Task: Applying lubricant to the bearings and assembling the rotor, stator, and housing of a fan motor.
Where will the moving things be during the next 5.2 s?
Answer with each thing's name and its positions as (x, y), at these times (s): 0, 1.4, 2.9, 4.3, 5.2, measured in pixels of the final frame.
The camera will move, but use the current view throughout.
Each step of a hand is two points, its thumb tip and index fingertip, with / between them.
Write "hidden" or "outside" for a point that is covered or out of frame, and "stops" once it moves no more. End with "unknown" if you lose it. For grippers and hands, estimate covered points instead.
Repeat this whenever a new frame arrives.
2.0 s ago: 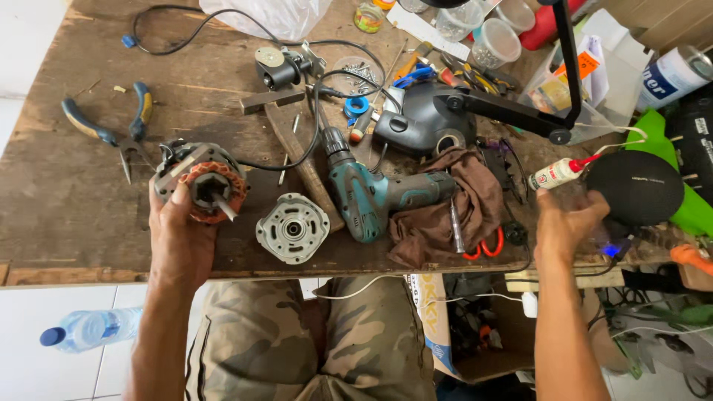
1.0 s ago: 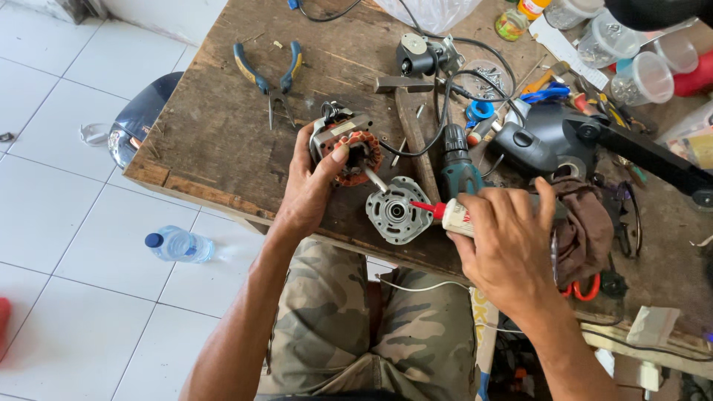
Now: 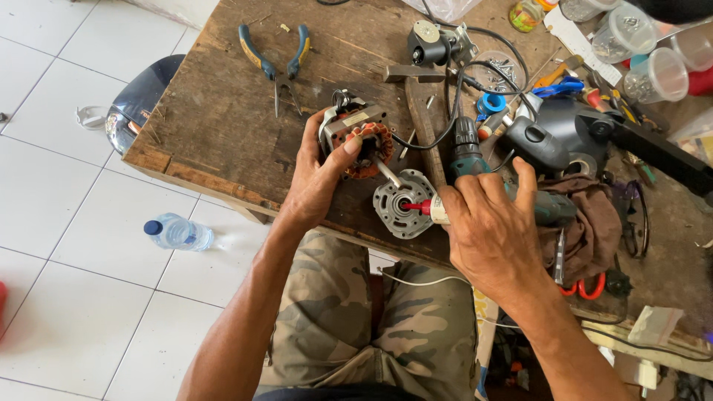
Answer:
silver motor housing end cover: (404, 205) (404, 205) (404, 205) (423, 208) (488, 214)
white oil bottle with red nozzle: (448, 208) (447, 205) (708, 251) stops
right hand: (463, 216)/(450, 202) (468, 208)/(451, 200) (704, 247)/outside (393, 240)/(457, 175) (506, 219)/(481, 203)

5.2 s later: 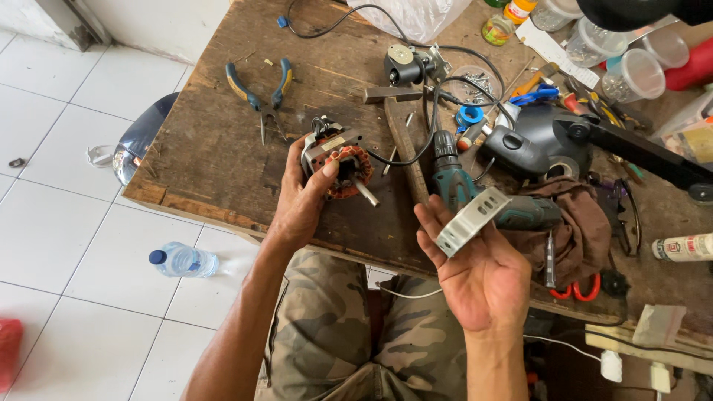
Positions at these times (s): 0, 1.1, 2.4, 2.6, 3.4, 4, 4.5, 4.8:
fan motor with copper windings and shaft: (336, 163) (365, 183) (385, 199) (382, 198) (372, 201) (373, 204) (402, 213) (398, 214)
silver motor housing end cover: (471, 222) (459, 240) (454, 241) (452, 243) (440, 253) (440, 246) (433, 242) (423, 238)
left hand: (333, 169)/(323, 143) (375, 208)/(347, 176) (413, 238)/(356, 181) (411, 239)/(355, 182) (392, 235)/(350, 192) (393, 236)/(354, 196) (394, 240)/(383, 202) (387, 239)/(380, 207)
right hand: (487, 225)/(461, 212) (451, 286)/(492, 220) (451, 285)/(483, 223) (439, 286)/(480, 222) (422, 293)/(469, 227) (420, 286)/(467, 228) (408, 276)/(464, 224) (397, 277)/(459, 218)

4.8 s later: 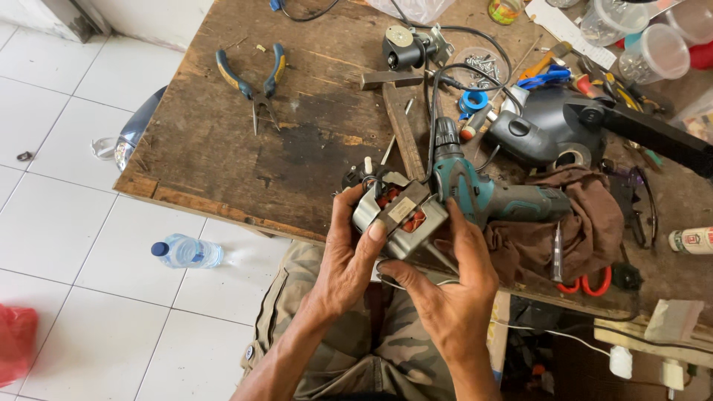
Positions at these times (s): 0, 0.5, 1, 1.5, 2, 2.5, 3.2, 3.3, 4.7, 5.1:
fan motor with copper windings and shaft: (390, 205) (386, 205) (381, 200) (382, 199) (368, 198) (372, 204) (361, 181) (365, 185) (368, 184) (364, 190)
silver motor housing end cover: (418, 229) (401, 226) (395, 222) (393, 222) (377, 222) (375, 226) (373, 199) (376, 203) (376, 200) (373, 206)
left hand: (378, 231)/(372, 197) (393, 270)/(371, 193) (406, 262)/(368, 193) (401, 251)/(374, 195) (378, 251)/(356, 179) (396, 255)/(370, 192) (391, 219)/(346, 165) (394, 224)/(350, 164) (395, 212)/(348, 162) (392, 220)/(345, 168)
right hand: (388, 271)/(455, 208) (379, 268)/(446, 209) (379, 266)/(441, 212) (373, 265)/(434, 205) (430, 243)/(428, 185) (416, 190)/(384, 171) (397, 245)/(400, 257) (400, 240)/(404, 261) (392, 240)/(400, 248) (391, 248)/(397, 257)

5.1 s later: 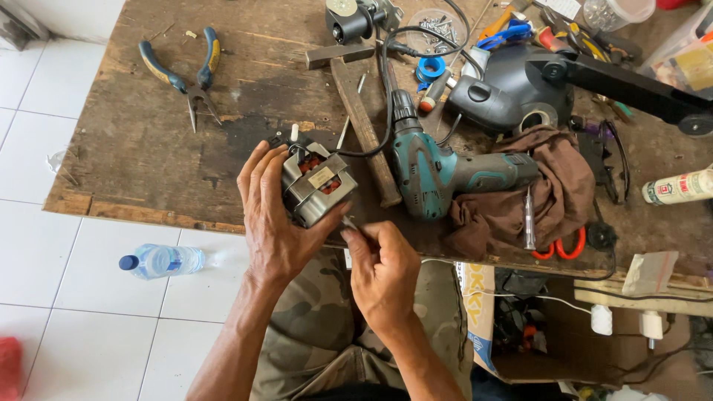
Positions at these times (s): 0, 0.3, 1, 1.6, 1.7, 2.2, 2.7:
left hand: (349, 209)/(289, 159) (345, 214)/(286, 165) (343, 214)/(284, 166) (344, 213)/(284, 164) (345, 209)/(286, 160) (341, 215)/(279, 159) (293, 208)/(281, 192)

